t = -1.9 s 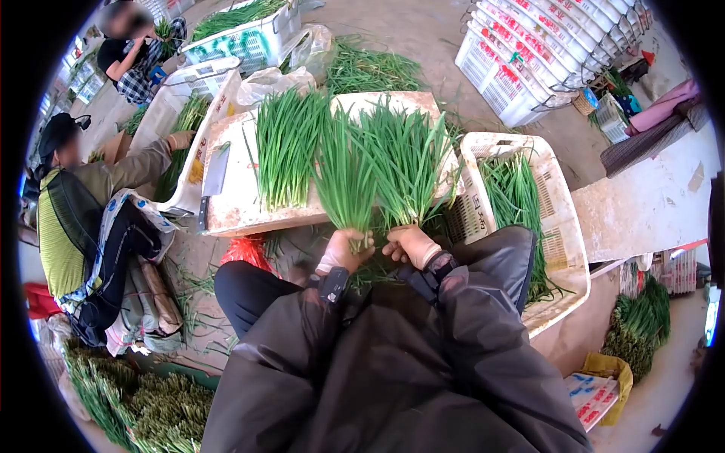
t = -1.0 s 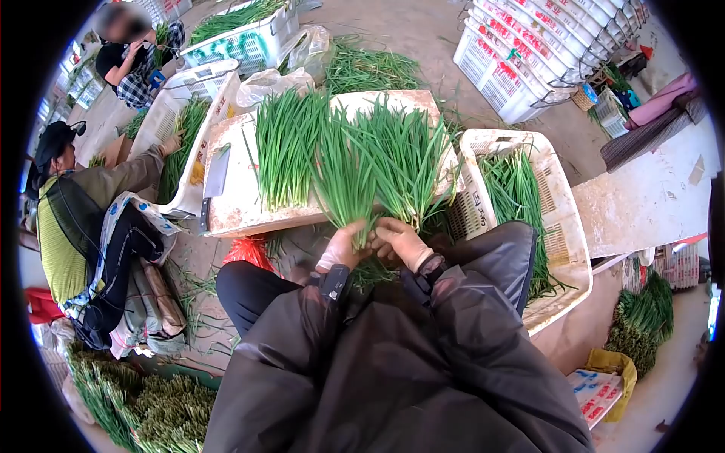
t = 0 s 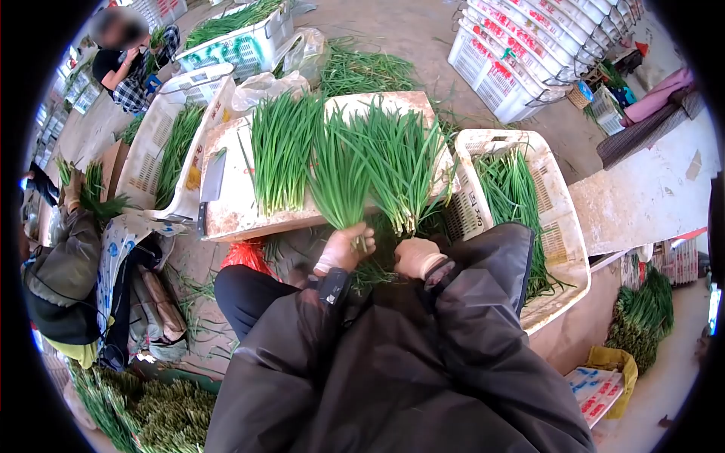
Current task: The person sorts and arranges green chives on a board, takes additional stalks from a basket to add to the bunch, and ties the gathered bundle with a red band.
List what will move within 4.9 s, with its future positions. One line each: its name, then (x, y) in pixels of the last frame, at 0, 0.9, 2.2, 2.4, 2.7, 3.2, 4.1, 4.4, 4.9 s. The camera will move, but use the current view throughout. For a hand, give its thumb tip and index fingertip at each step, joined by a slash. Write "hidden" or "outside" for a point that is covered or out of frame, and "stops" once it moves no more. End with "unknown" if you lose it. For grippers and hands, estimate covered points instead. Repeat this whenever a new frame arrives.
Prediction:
bunch of green chives: (339, 179) (337, 181) (353, 173) (350, 175) (349, 176) (350, 174) (364, 171) stops
left hand: (362, 223)/(363, 225) (362, 223)/(362, 227) (379, 214)/(381, 212) (366, 216)/(373, 216) (361, 217)/(374, 218) (364, 217)/(368, 220) (385, 214)/(390, 209) (384, 215)/(386, 212) (378, 217)/(379, 216)
right hand: (396, 261)/(401, 259) (386, 232)/(384, 236) (388, 234)/(387, 229) (393, 234)/(391, 231) (371, 241)/(374, 232) (401, 222)/(427, 211) (394, 225)/(400, 225) (388, 238)/(393, 234) (409, 223)/(422, 229)

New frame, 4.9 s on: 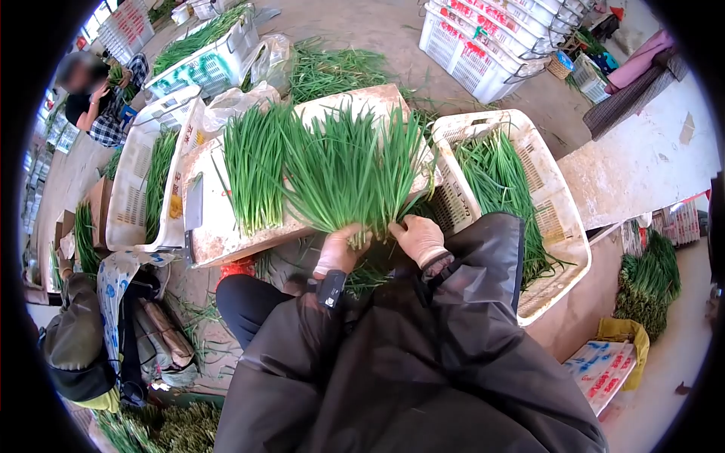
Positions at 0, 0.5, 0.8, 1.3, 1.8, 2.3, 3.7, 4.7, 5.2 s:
left hand: (357, 224)/(359, 223) (359, 226)/(359, 220) (358, 226)/(358, 222) (354, 230)/(354, 228) (372, 222)/(370, 216) (367, 220)/(371, 217) (367, 235)/(369, 230) stops
right hand: (391, 226)/(405, 230) (370, 241)/(372, 236) (376, 297)/(374, 295) (396, 231)/(401, 232) (372, 232)/(382, 229) (367, 240)/(377, 234) (372, 251)/(381, 255) (381, 208)/(386, 218) (389, 286)/(393, 276)

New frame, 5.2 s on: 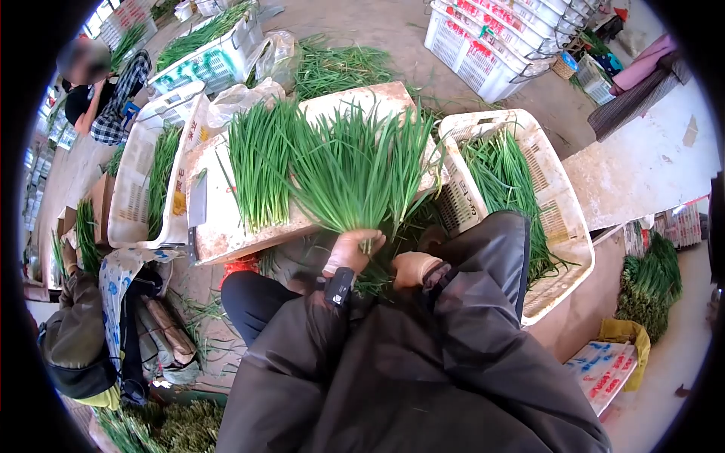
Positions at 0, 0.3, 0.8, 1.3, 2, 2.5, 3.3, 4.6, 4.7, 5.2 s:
loose green chive stalks: (409, 162) (409, 162) (409, 162) (411, 165) (417, 178) stops
left hand: (374, 232)/(372, 229) (373, 230)/(372, 228) (369, 225)/(368, 224) (372, 226)/(371, 225) (381, 223)/(382, 215) (381, 229)/(382, 221) (378, 222)/(376, 212) (376, 233)/(374, 215) stops
right hand: (396, 285)/(400, 274) (365, 268)/(368, 275) (411, 243)/(418, 244) (410, 217)/(419, 218) (384, 239)/(384, 245) (392, 222)/(393, 233) (384, 242)/(391, 242) (381, 220)/(389, 222) (385, 220)/(391, 222) (396, 259)/(400, 260)

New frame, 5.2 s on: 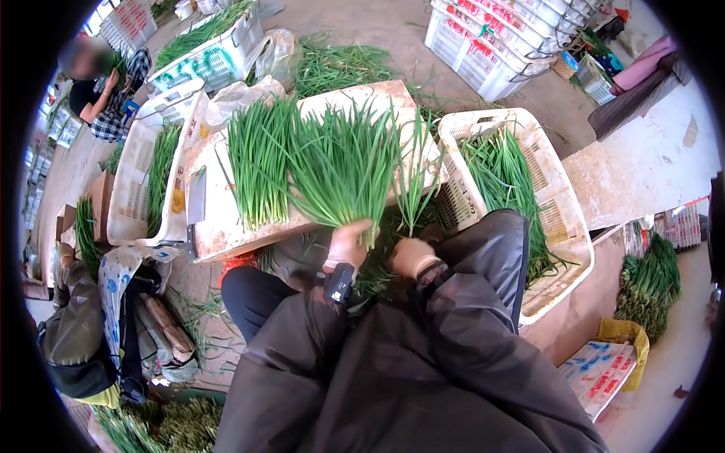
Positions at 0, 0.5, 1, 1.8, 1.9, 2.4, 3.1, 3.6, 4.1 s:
bunch of green chives: (346, 173) (346, 175) (344, 174) (356, 173) (366, 170) (396, 172) (398, 173) (408, 172) (405, 180)
left hand: (369, 222)/(369, 217) (368, 223)/(367, 215) (368, 222)/(368, 215) (374, 223)/(370, 215) (376, 225)/(367, 215) (386, 231)/(379, 212) (359, 210)/(348, 192) (342, 192)/(341, 192) (364, 214)/(362, 212)
right hand: (395, 257)/(398, 258) (406, 214)/(411, 213) (403, 217)/(402, 207) (362, 228)/(362, 209) (359, 231)/(363, 208) (384, 218)/(378, 214) (384, 225)/(378, 218) (400, 215)/(399, 219) (392, 231)/(387, 227)

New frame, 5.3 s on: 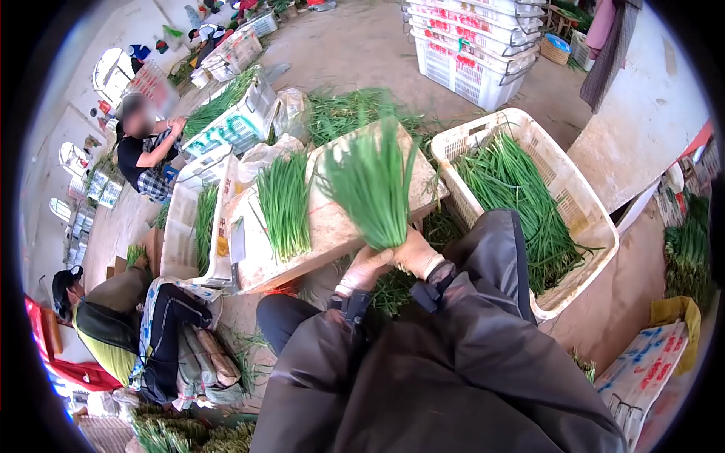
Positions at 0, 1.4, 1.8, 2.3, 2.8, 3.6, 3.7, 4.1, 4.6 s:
bunch of green chives: (375, 193) (290, 148) (314, 151) (305, 151) (306, 148) (315, 194) (310, 194) (304, 201) (311, 201)
left hand: (389, 250)/(392, 235) (336, 194)/(322, 178) (343, 187)/(333, 177) (336, 178)/(329, 170) (335, 180)/(327, 169) (333, 200)/(329, 188) (327, 200)/(324, 189) (315, 194)/(314, 189) (321, 197)/(321, 193)
right hand: (384, 247)/(383, 231) (324, 222)/(319, 178) (331, 210)/(331, 180) (329, 200)/(334, 175) (327, 203)/(329, 174) (335, 235)/(341, 219) (329, 232)/(338, 216) (347, 240)/(342, 224) (358, 243)/(354, 232)

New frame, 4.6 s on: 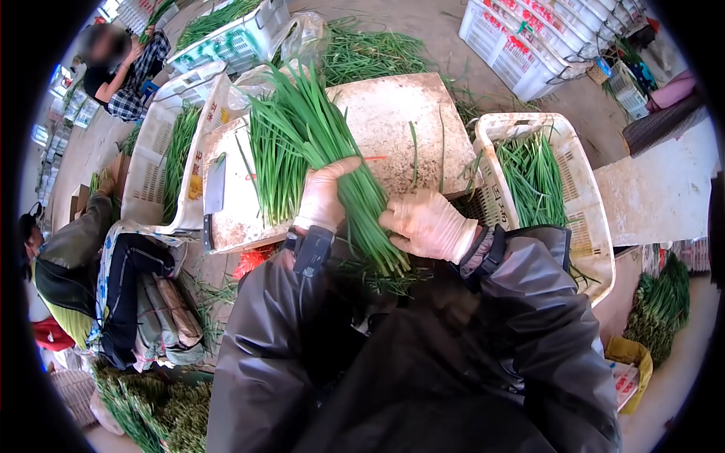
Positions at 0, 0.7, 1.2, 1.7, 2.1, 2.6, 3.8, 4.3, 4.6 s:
bunch of green chives: (336, 162) (339, 164) (335, 153) (341, 160) (349, 160) (353, 146) (284, 136) stops
neat stack of green chives: (275, 169) (275, 169) (275, 169) (275, 169) (275, 169) (275, 169) (265, 146) stops
left hand: (353, 160)/(352, 153) (355, 164)/(354, 155) (361, 158)/(356, 148) (353, 150)/(353, 146) (343, 146)/(347, 137) (298, 132)/(316, 129) (243, 144)/(250, 144) (274, 154)/(256, 154) (299, 171)/(260, 163)
right hand: (395, 237)/(395, 223) (440, 162)/(440, 152) (366, 222)/(380, 173) (350, 222)/(366, 170) (350, 204)/(352, 182) (343, 173)/(343, 159) (267, 156)/(282, 142) (284, 135)/(297, 133) (292, 130)/(300, 135)

